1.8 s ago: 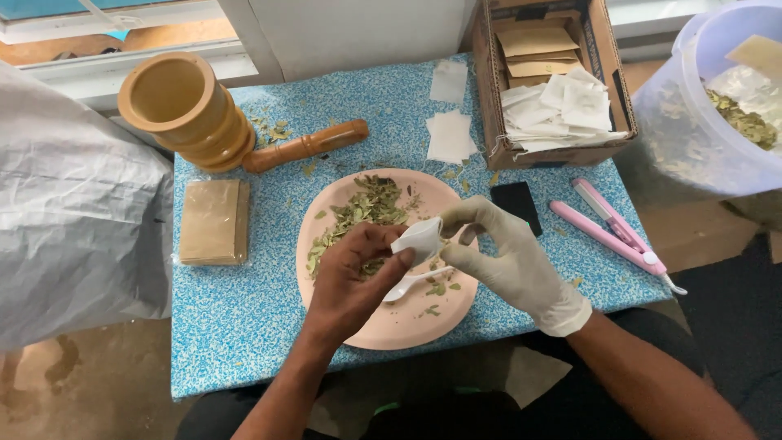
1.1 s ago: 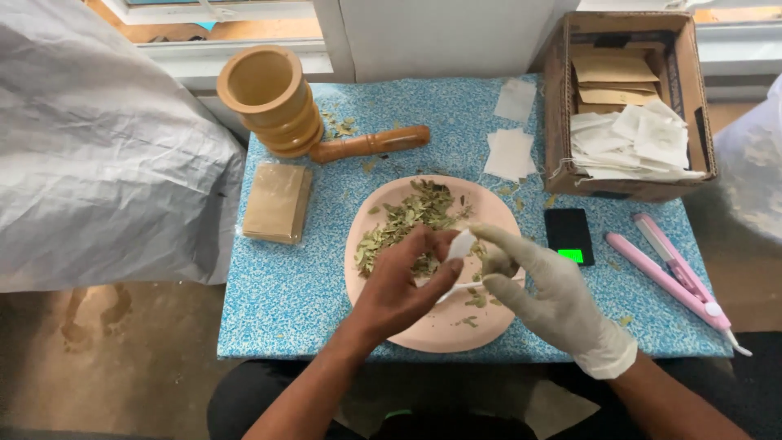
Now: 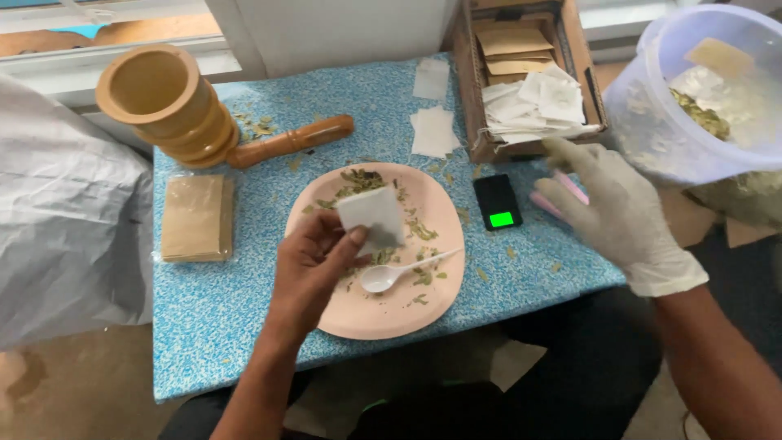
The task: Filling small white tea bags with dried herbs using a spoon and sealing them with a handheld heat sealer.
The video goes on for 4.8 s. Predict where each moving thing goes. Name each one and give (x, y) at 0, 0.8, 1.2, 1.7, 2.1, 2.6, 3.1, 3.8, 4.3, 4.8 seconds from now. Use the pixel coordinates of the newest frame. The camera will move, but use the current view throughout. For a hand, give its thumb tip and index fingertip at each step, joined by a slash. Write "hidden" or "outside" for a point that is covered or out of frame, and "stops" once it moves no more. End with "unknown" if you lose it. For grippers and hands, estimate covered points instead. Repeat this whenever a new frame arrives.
small white tea bag with herbs: (371, 219) (349, 214) (353, 221) (380, 236) (384, 234) (381, 231) (358, 227) hidden hidden hidden
pink handheld heat sealer: (567, 202) (563, 216) (395, 214) (373, 204) (377, 197) (379, 197) (383, 222) (385, 233) (388, 198) (372, 196)
left hand: (362, 236)/(360, 227) (335, 231)/(337, 222) (342, 235)/(343, 227) (361, 240)/(361, 224) (365, 236)/(369, 218) (361, 235)/(366, 218) (334, 214)/(358, 208) (343, 227)/(358, 231) (300, 214)/(339, 196) (356, 235)/(353, 199)
right hand: (540, 190)/(547, 139) (567, 224)/(567, 190) (429, 223)/(404, 190) (407, 231)/(383, 196) (405, 227)/(382, 196) (407, 228)/(381, 194) (409, 246)/(377, 212) (399, 259)/(376, 234) (401, 235)/(380, 199) (395, 229)/(373, 192)

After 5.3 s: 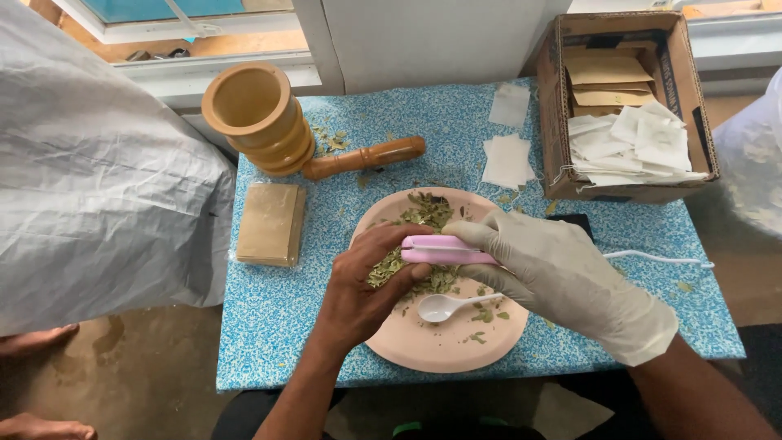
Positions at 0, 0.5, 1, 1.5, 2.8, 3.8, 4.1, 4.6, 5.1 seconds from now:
small white tea bag with herbs: hidden hidden hidden (436, 258) (429, 262) (423, 267) (423, 268) (428, 266) hidden
left hand: (430, 269)/(431, 232) (424, 264)/(421, 225) (425, 260)/(411, 204) (420, 257)/(429, 235) (426, 265)/(430, 243) (426, 268)/(432, 241) (427, 269)/(432, 244) (431, 265)/(429, 246) (427, 266)/(431, 251)
right hand: (464, 269)/(450, 228) (458, 254)/(445, 215) (458, 247)/(449, 210) (461, 255)/(449, 212) (462, 271)/(439, 231) (467, 272)/(447, 227) (464, 273)/(438, 231) (456, 270)/(437, 228) (465, 271)/(438, 233)

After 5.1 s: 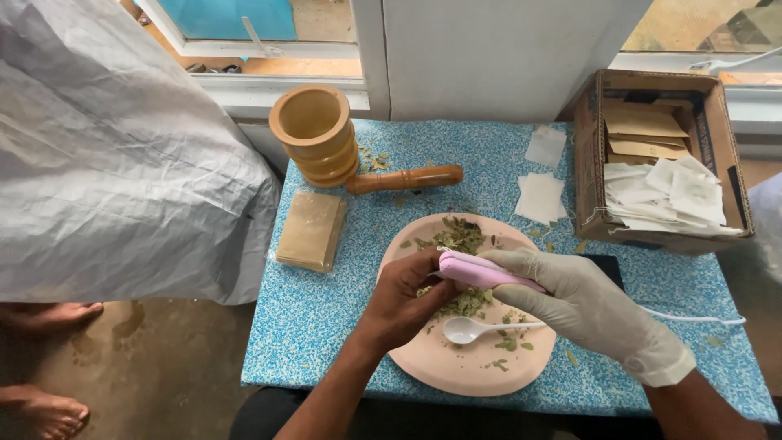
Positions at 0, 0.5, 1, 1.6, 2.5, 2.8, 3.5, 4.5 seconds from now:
right hand: (500, 293)/(476, 255) (500, 291)/(474, 256) (502, 292)/(479, 253) (506, 293)/(488, 251) (506, 292)/(489, 248) stops

